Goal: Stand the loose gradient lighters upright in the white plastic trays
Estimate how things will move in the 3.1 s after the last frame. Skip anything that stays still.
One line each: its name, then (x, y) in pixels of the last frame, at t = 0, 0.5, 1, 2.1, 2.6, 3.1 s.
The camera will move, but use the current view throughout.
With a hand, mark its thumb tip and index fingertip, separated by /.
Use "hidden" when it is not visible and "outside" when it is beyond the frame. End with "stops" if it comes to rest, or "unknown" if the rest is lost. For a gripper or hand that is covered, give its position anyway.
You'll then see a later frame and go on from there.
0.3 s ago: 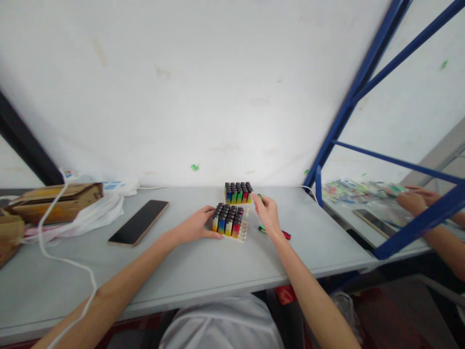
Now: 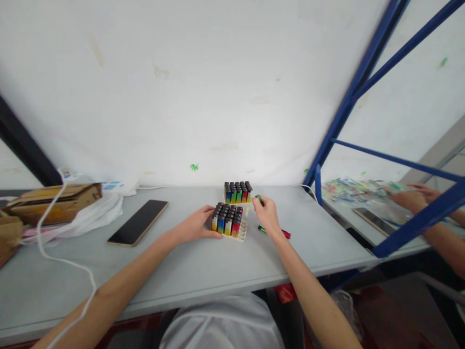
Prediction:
green-yellow gradient lighter: (260, 201) (250, 214) (248, 213) stops
red-yellow gradient lighter: (285, 234) (285, 234) (285, 234) (285, 234) (283, 227) (269, 198)
right hand: (252, 197)/(256, 208) (243, 203)/(249, 212) (247, 210)/(253, 220) (254, 221)/(252, 220) (283, 230)/(284, 228) (265, 195)/(268, 200)

